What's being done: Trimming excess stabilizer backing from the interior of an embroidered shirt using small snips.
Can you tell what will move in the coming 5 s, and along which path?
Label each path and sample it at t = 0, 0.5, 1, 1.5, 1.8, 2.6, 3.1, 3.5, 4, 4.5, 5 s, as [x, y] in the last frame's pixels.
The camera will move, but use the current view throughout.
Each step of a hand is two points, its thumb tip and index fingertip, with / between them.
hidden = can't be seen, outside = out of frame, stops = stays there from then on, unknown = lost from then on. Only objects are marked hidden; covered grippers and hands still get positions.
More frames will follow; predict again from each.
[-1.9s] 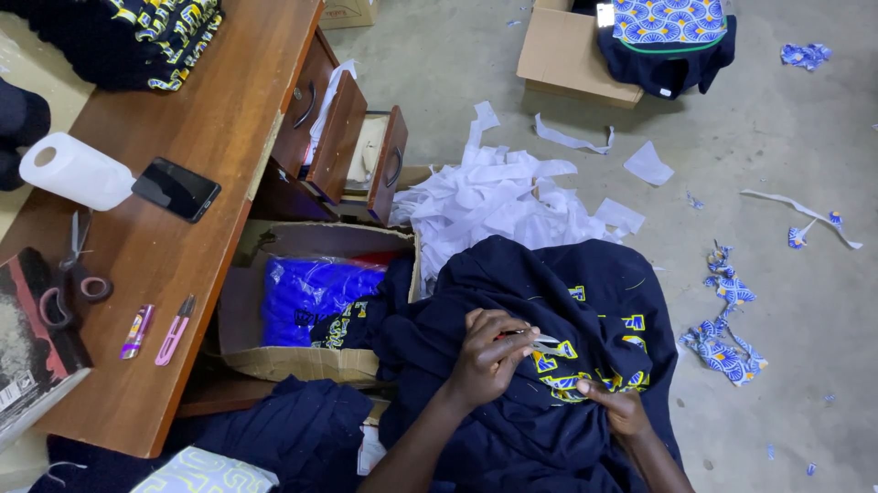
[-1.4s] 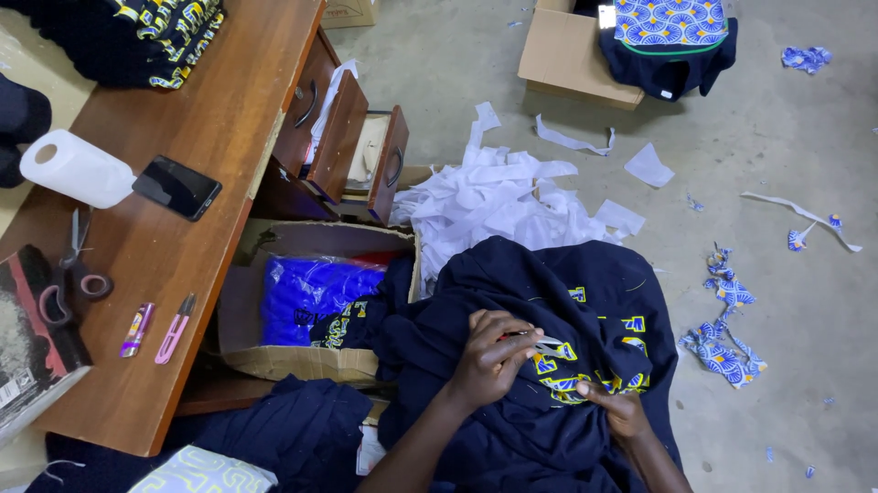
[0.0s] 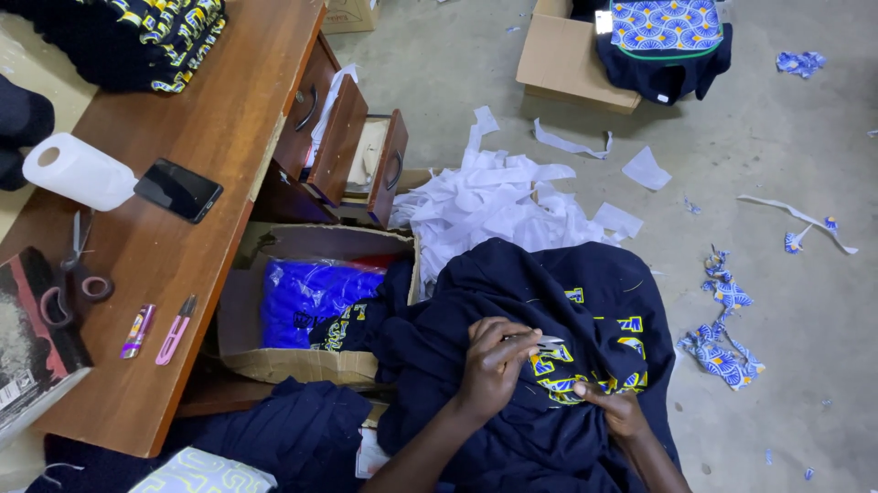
small metal thread snips: [543, 342] [546, 349] [549, 348] [543, 345] [529, 339] [522, 350] [523, 349] [525, 350] [525, 347] [537, 351] [535, 351]
left hand: [535, 350]/[542, 338] [537, 358]/[547, 343] [542, 353]/[551, 340] [538, 348]/[543, 339] [529, 350]/[530, 328] [517, 361]/[519, 338] [522, 362]/[522, 341] [524, 362]/[523, 341] [522, 351]/[526, 339] [530, 365]/[534, 344] [529, 360]/[536, 344]
right hand: [582, 389]/[579, 375] [581, 386]/[584, 360] [578, 388]/[581, 358] [584, 385]/[577, 373] [615, 360]/[577, 355] [637, 357]/[596, 348] [640, 356]/[598, 348] [640, 355]/[598, 347] [639, 356]/[597, 349] [627, 353]/[588, 345] [628, 354]/[591, 349]

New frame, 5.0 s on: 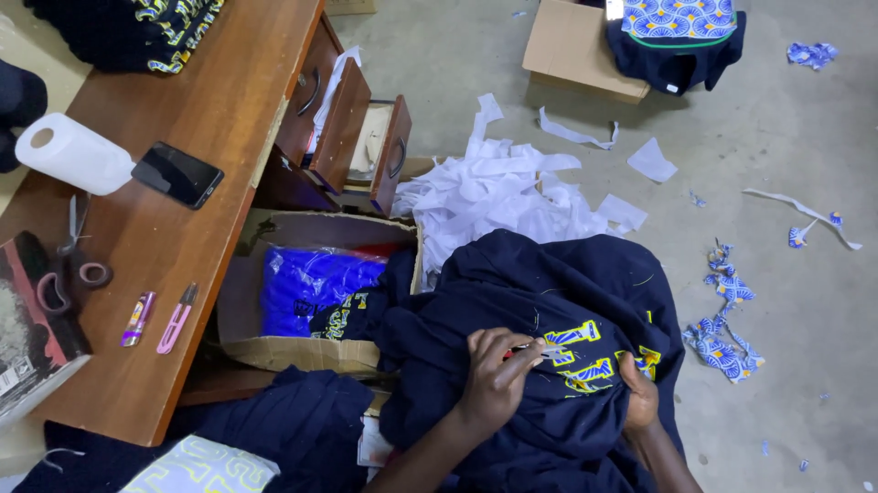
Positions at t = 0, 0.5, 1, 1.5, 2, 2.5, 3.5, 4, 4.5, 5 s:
left hand: [535, 360]/[543, 345] [542, 357]/[551, 343] [546, 355]/[552, 334] [543, 355]/[552, 343] [537, 351]/[541, 332] [539, 351]/[545, 335] [545, 352]/[553, 336] [552, 354]/[559, 337] [547, 354]/[557, 335] [537, 357]/[539, 336]
right hand: [631, 355]/[594, 348] [630, 357]/[598, 349] [625, 360]/[594, 353] [626, 364]/[603, 350] [630, 363]/[606, 345] [629, 363]/[596, 351] [616, 373]/[603, 353] [611, 378]/[601, 360] [614, 372]/[597, 359] [628, 362]/[596, 350]

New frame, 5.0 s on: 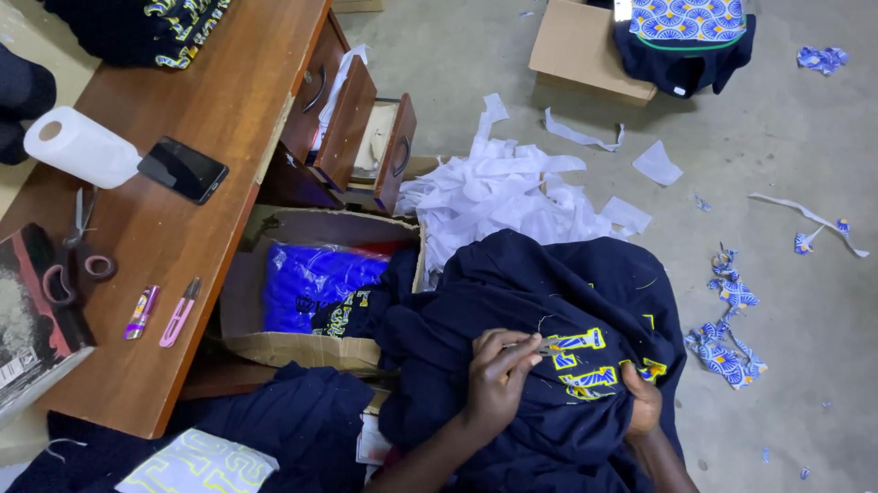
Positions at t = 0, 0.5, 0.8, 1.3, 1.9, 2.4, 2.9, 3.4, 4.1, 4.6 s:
small metal thread snips: [540, 346] [537, 344] [536, 337] [532, 364] [562, 488] [559, 441] [569, 473] [575, 473] [583, 474] [567, 469]
left hand: [537, 357]/[540, 336] [536, 346]/[542, 334] [533, 344]/[539, 331] [532, 368]/[540, 353] [568, 492]/outside [547, 402]/[566, 399] [576, 483]/[607, 491] [568, 465]/[600, 466] [565, 458]/[616, 456] [588, 489]/[628, 473]
right hand: [629, 365]/[597, 352] [633, 365]/[603, 352] [631, 361]/[597, 353] [633, 352]/[591, 346] [597, 426]/[583, 399] [630, 413]/[598, 415] [599, 390]/[577, 368] [572, 351]/[558, 334] [656, 369]/[661, 368] [616, 377]/[599, 371]

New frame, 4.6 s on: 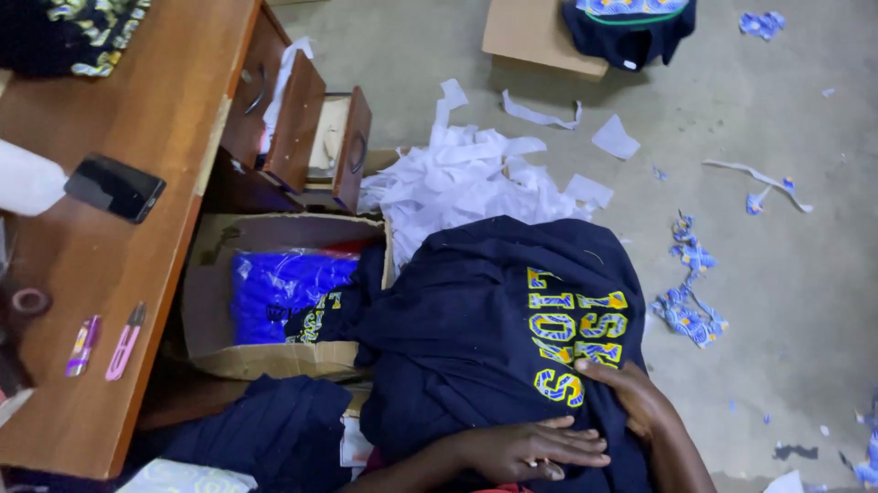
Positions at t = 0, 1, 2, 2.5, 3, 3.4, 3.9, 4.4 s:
navy shirt with yellow and blue lettering: [505, 345] [517, 359] hidden hidden [514, 355] stops
small metal thread snips: [540, 464] [515, 354] [522, 370] [521, 366] [521, 363] [519, 362] [533, 361] [535, 360]
left hand: [562, 483]/[601, 463] [524, 369]/[521, 331] [526, 385]/[523, 354] [525, 383]/[520, 352] [522, 382]/[518, 352] [519, 380]/[518, 353] [526, 379]/[531, 349] [531, 378]/[543, 358]
right hand: [588, 366]/[572, 360] [611, 386]/[596, 367] unknown

